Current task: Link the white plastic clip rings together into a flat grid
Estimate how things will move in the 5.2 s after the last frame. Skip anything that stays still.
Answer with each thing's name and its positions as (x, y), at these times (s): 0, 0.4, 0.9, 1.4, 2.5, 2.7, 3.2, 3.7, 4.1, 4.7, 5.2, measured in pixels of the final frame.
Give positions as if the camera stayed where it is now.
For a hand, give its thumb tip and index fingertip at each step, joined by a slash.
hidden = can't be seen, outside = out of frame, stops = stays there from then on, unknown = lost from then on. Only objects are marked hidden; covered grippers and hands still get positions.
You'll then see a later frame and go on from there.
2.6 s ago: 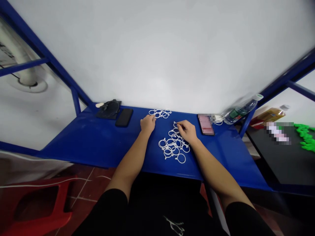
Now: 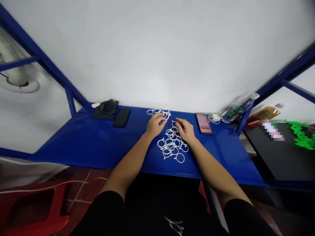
white plastic clip ring: hidden hidden hidden hidden (164, 115) (164, 116) (163, 122) (160, 122) (160, 120) (174, 123) hidden
left hand: (166, 120)/(166, 120) (173, 127)/(173, 124) (171, 124)/(172, 124) (158, 120)/(159, 116) (171, 124)/(172, 124) (166, 121)/(168, 118) (163, 123)/(165, 119) (160, 124)/(161, 122) (161, 121)/(162, 121) (173, 124)/(174, 125) (171, 130)/(171, 131)
right hand: (177, 124)/(175, 120) (176, 124)/(174, 123) (175, 125)/(173, 125) (175, 127)/(172, 127) (175, 126)/(173, 127) (175, 125)/(174, 126) (175, 126)/(173, 125) (175, 126)/(173, 125) (174, 126)/(172, 125) (174, 127)/(172, 128) (171, 115)/(169, 113)

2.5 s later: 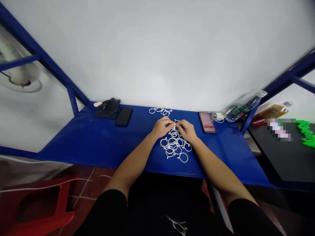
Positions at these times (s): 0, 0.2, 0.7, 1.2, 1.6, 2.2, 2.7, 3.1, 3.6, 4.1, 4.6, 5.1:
white plastic clip ring: hidden hidden hidden hidden hidden hidden (168, 110) (164, 112) (168, 115) (174, 118) (180, 122) (179, 121)
white plastic clip ring: (166, 114) (166, 116) (165, 121) (162, 122) (162, 119) (177, 123) hidden hidden hidden hidden hidden hidden
left hand: (174, 124)/(174, 124) (169, 120)/(170, 117) (165, 122)/(167, 118) (162, 123)/(163, 121) (164, 120)/(164, 120) (175, 124)/(177, 124) (174, 130)/(174, 130) (165, 117)/(164, 118) (156, 117)/(154, 115) (162, 116)/(155, 109) (162, 114)/(154, 108) (162, 111)/(162, 112)
right hand: (177, 125)/(176, 126) (178, 124)/(177, 125) (178, 125)/(176, 124) (177, 125)/(175, 124) (177, 125)/(175, 124) (177, 127)/(175, 127) (173, 114)/(171, 112) (163, 114)/(162, 109) (162, 118)/(157, 113) (175, 119)/(172, 114) (182, 123)/(181, 117) (179, 122)/(179, 115)

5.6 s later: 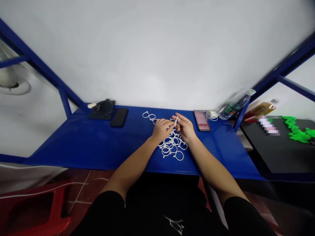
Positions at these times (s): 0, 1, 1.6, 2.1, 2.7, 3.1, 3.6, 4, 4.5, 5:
white plastic clip ring: (152, 117) (152, 117) (152, 117) (152, 117) (152, 117) (152, 117) (152, 117) (152, 117) (153, 118) (171, 120)
white plastic clip ring: (156, 122) (156, 122) (157, 121) (158, 120) (169, 123) (171, 124) (172, 125) (172, 125) hidden hidden
left hand: (174, 124)/(175, 124) (173, 122)/(173, 122) (167, 120)/(168, 119) (154, 121)/(154, 120) (170, 122)/(171, 122) (172, 122)/(172, 123) (171, 123)/(172, 124) (171, 122)/(171, 121) (154, 121)/(153, 120) (166, 120)/(168, 118)
right hand: (177, 118)/(175, 114) (175, 121)/(174, 122) (175, 121)/(174, 123) (170, 127)/(169, 128) (172, 124)/(170, 123) (173, 124)/(171, 125) (174, 125)/(174, 127) (174, 124)/(174, 126) (176, 122)/(177, 125) (174, 124)/(172, 119)

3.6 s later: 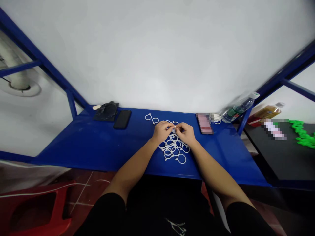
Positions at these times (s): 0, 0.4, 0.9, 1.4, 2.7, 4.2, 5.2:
white plastic clip ring: (148, 117) (148, 117) (148, 117) (148, 117) (150, 117) (172, 126) hidden
white plastic clip ring: (156, 121) (156, 121) (156, 120) (173, 123) hidden hidden hidden
left hand: (174, 125)/(174, 127) (173, 125)/(174, 124) (156, 124)/(155, 122) (168, 123)/(170, 120) (155, 119)/(154, 116) (171, 128)/(171, 127) (170, 125)/(170, 127)
right hand: (176, 128)/(176, 129) (176, 127)/(176, 129) (178, 125)/(179, 128) (176, 127)/(174, 122) (175, 127)/(173, 128) (175, 125)/(175, 126) (167, 138)/(165, 136)

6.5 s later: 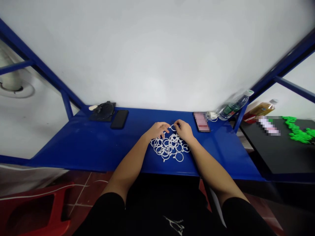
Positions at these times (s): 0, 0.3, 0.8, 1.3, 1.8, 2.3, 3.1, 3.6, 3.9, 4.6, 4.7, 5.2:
white plastic clip ring: (173, 128) (173, 126) (170, 126) (169, 126) (169, 125) (175, 118) (175, 112) stops
white plastic clip ring: hidden hidden hidden hidden hidden hidden (167, 127) (171, 123) (170, 124) (170, 123) (172, 120) (172, 119)
left hand: (169, 124)/(171, 126) (170, 127)/(171, 126) (169, 124)/(170, 123) (167, 124)/(169, 124) (165, 125)/(169, 118) (172, 133)/(173, 130) (165, 125)/(167, 124) (168, 121)/(169, 119) (168, 122)/(169, 121) (165, 123)/(168, 117) (165, 123)/(167, 118) (166, 128)/(167, 130)
right hand: (175, 124)/(174, 125) (175, 122)/(173, 121) (173, 123)/(172, 125) (171, 126)/(169, 125) (172, 125)/(173, 128) (176, 122)/(174, 120) (171, 128)/(168, 122) (169, 127)/(170, 128) (168, 129)/(169, 129) (169, 127)/(170, 128) (171, 125)/(171, 123) (173, 124)/(173, 122)

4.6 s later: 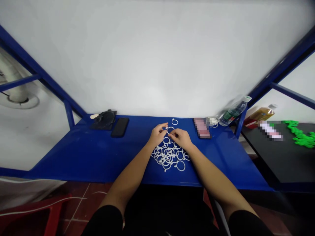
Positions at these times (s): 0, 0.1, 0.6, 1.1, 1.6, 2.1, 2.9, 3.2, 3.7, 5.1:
white plastic clip ring: (170, 130) (172, 127) (172, 126) (170, 122) stops
white plastic clip ring: hidden hidden (167, 139) (166, 131) (171, 133) (171, 135) (173, 136) (172, 135) (170, 130) (158, 118)
left hand: (165, 130)/(168, 124) (166, 130)/(168, 125) (167, 136)/(168, 137) (163, 129)/(165, 126) (169, 132)/(170, 129) (169, 133)/(170, 133) (171, 135)/(171, 137) (170, 134)/(170, 135) (168, 132)/(167, 132) (171, 134)/(172, 129)
right hand: (169, 134)/(170, 135) (171, 132)/(171, 130) (174, 131)/(173, 129) (172, 132)/(169, 129) (174, 130)/(172, 134) (174, 132)/(172, 133) (177, 133)/(172, 135) (175, 133)/(170, 133) (175, 131)/(171, 127) (175, 133)/(172, 133)

